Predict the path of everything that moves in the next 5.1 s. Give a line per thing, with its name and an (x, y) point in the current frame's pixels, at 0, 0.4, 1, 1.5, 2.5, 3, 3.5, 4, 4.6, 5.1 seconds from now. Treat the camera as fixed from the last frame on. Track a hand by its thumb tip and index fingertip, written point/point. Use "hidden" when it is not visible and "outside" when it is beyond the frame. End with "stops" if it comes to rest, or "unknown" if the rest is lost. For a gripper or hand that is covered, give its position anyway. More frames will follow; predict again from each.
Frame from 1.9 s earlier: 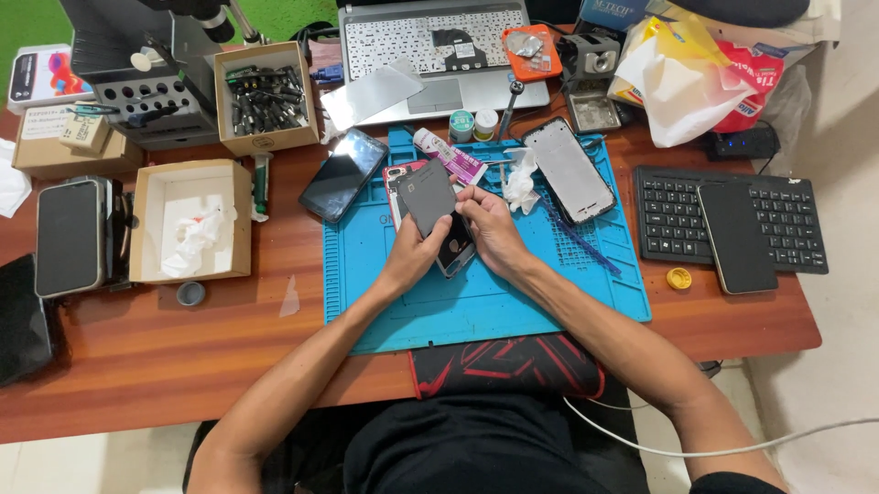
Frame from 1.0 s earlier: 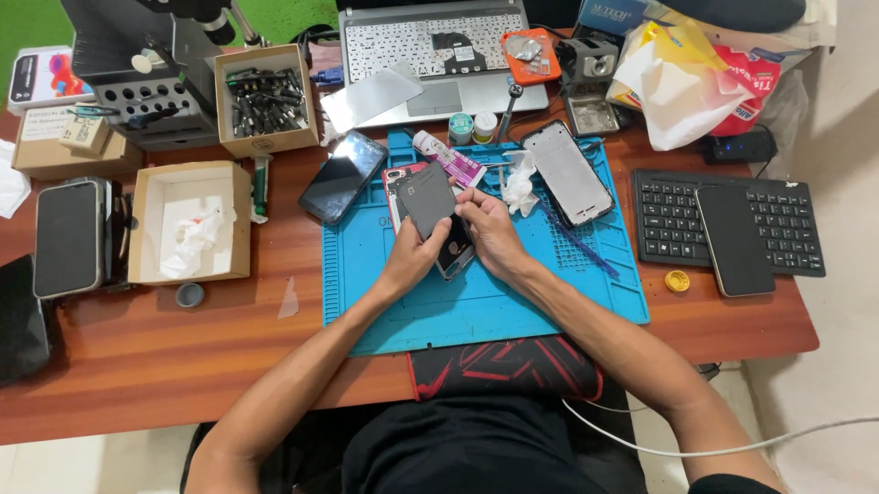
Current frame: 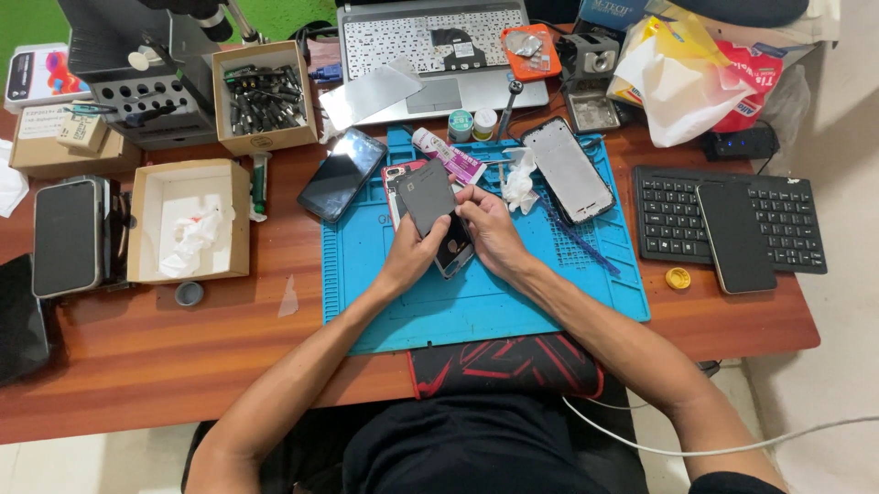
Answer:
left hand: (453, 204)/(456, 210) (450, 205)/(453, 188) (455, 202)/(457, 203) (456, 201)/(455, 202) (453, 205)/(455, 188) (454, 204)/(458, 195) stops

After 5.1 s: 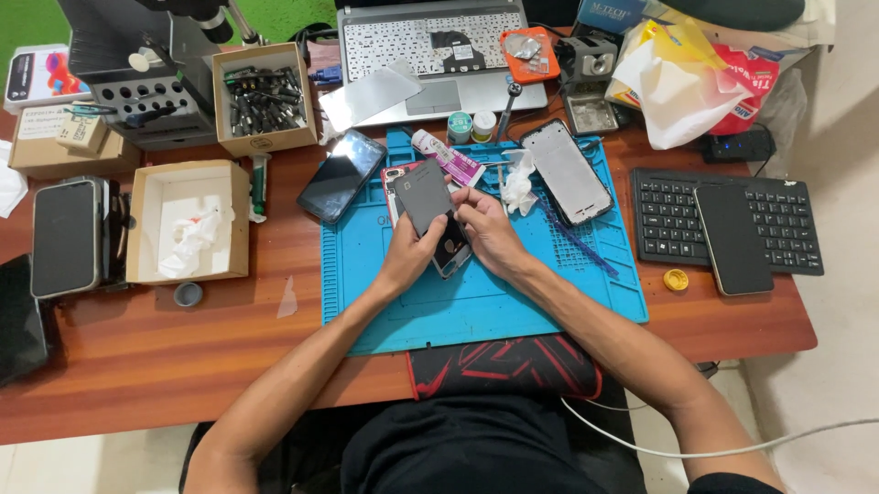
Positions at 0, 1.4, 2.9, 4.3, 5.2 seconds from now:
left hand: (453, 204)/(456, 200) (451, 213)/(451, 222) (453, 205)/(449, 222) (454, 205)/(451, 214) (454, 205)/(452, 209)

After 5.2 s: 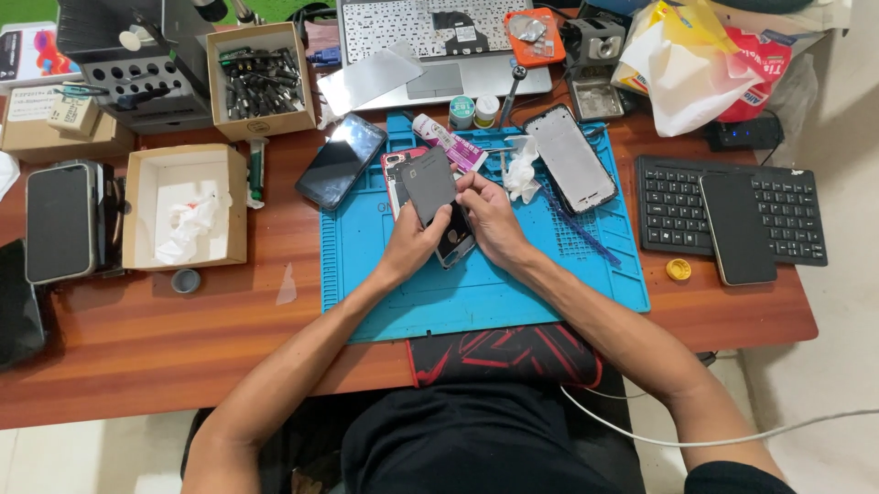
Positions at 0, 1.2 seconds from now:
grey and black phone back panel: (437, 206) (401, 183)
left hand: (456, 191)/(454, 196) (406, 178)/(404, 161)
right hand: (453, 197)/(453, 192) (458, 175)/(447, 184)

